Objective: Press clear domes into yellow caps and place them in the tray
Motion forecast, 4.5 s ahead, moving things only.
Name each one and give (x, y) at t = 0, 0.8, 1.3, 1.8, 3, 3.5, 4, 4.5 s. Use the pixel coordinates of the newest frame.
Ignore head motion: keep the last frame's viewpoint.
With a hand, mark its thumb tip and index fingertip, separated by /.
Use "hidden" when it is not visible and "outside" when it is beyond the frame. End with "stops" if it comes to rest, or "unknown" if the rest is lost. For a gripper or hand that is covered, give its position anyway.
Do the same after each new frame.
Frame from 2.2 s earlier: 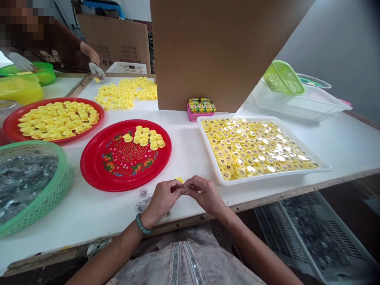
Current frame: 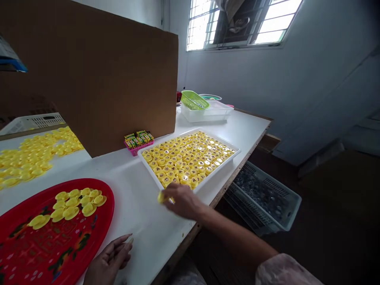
yellow plastic cap: (161, 197) (183, 166) hidden hidden hidden hidden hidden hidden
clear plastic dome: (163, 196) (183, 165) hidden hidden hidden hidden hidden hidden
clear plastic dome: hidden hidden hidden hidden (115, 254) (118, 253) (124, 238) (129, 235)
small thin white stick: (129, 239) (119, 254) (112, 265) (108, 281) (104, 267) (105, 246) (106, 229) (110, 235)
right hand: (165, 202)/(163, 200) (186, 169)/(182, 165) (171, 188)/(164, 185) outside (111, 271)/(108, 257) (115, 267)/(110, 253) (125, 245)/(120, 239) (133, 242)/(128, 233)

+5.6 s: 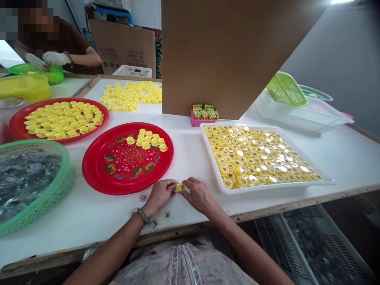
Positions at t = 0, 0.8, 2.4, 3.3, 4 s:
yellow plastic cap: (179, 188) (180, 190) (252, 164) hidden hidden
clear plastic dome: (182, 187) (181, 189) (253, 164) hidden hidden
small thin white stick: hidden hidden (177, 191) (148, 173) hidden
left hand: (177, 185)/(181, 183) (182, 187)/(179, 189) (178, 191)/(174, 191) (148, 172)/(149, 172) (138, 146)/(137, 143)
right hand: (183, 190)/(182, 187) (183, 189)/(182, 192) (253, 170)/(252, 161) (175, 215)/(176, 220) (188, 199)/(185, 200)

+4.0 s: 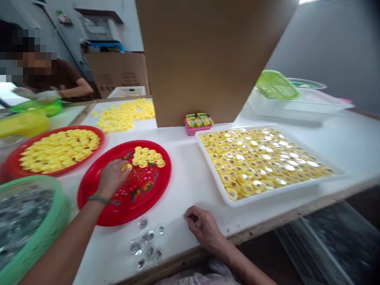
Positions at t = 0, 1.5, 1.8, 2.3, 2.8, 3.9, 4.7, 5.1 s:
yellow plastic cap: (127, 167) (179, 208) (178, 207) (181, 209) (182, 207) (269, 183) hidden hidden
clear plastic dome: (186, 217) (184, 225) (183, 204) (181, 208) (182, 206) (269, 182) hidden hidden
small thin white stick: hidden hidden (171, 203) hidden hidden (177, 211) (141, 197) hidden
left hand: (133, 168)/(132, 164) (182, 222)/(185, 222) (173, 205)/(175, 201) (176, 205)/(181, 202) (184, 206)/(181, 205) (181, 213)/(177, 210) (141, 196)/(143, 194) (135, 161)/(137, 155)
right hand: (190, 220)/(187, 221) (186, 233)/(180, 220) (183, 210)/(180, 202) (183, 210)/(180, 208) (183, 210)/(185, 210) (272, 186)/(264, 176) (172, 233)/(167, 235) (187, 216)/(184, 216)

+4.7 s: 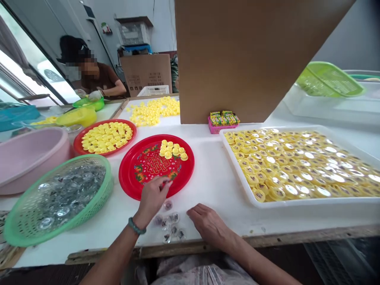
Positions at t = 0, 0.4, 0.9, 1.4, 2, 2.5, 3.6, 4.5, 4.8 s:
yellow plastic cap: (163, 153) (163, 153) (163, 157) (162, 154) (176, 166) (202, 200) (200, 198) (200, 202) (199, 198)
clear plastic dome: hidden (206, 206) (209, 208) (211, 210) (212, 210) (218, 210) (205, 207) (201, 199) (202, 203)
small thin white stick: (170, 182) hidden hidden hidden hidden (205, 193) hidden (195, 187) hidden
left hand: (170, 181)/(170, 180) (163, 152)/(164, 147) (163, 158)/(162, 152) (162, 158)/(162, 153) (178, 168)/(180, 164) (205, 205)/(210, 195) (203, 204)/(206, 204) (200, 197)/(198, 189) (201, 198)/(199, 194)
right hand: (195, 219)/(190, 220) (209, 207)/(206, 207) (211, 207)/(212, 209) (213, 209)/(215, 213) (215, 207)/(216, 212) (218, 207)/(217, 209) (205, 211)/(201, 200) (201, 206)/(197, 196) (202, 206)/(200, 199)

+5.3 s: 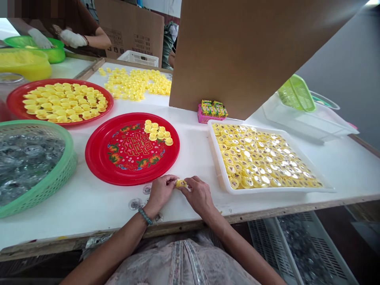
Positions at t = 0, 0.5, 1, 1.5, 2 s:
left hand: (176, 181)/(180, 178) (177, 184)/(180, 184) (182, 184)/(181, 186) (184, 183)/(184, 186) (184, 186)/(184, 188)

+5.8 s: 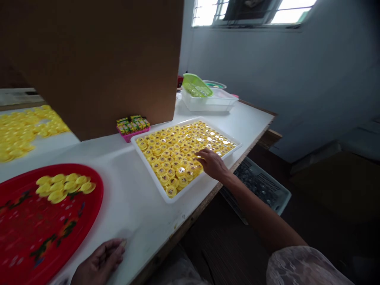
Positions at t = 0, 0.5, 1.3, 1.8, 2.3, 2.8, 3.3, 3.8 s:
yellow plastic cap: (44, 190) (44, 190) (44, 190) (48, 186) (97, 220) (122, 226) (122, 226) (121, 230)
clear plastic dome: hidden hidden hidden (115, 239) (129, 227) (127, 232) (116, 242) (123, 229)
small thin white stick: hidden (45, 284) hidden hidden hidden (119, 234) (112, 235) (105, 235)
left hand: (124, 241)/(121, 240) (44, 284)/(49, 279) (18, 207)/(25, 197) (46, 191)/(48, 185) (89, 226)/(96, 218) (119, 236)/(126, 233) (113, 243)/(122, 239) (109, 245)/(114, 227)
right hand: (199, 158)/(194, 155) (96, 276)/outside (116, 242)/(112, 252) (119, 233)/(120, 240) (131, 226)/(129, 229) (131, 228)/(126, 233) (119, 250)/(110, 238) (125, 232)/(116, 227)

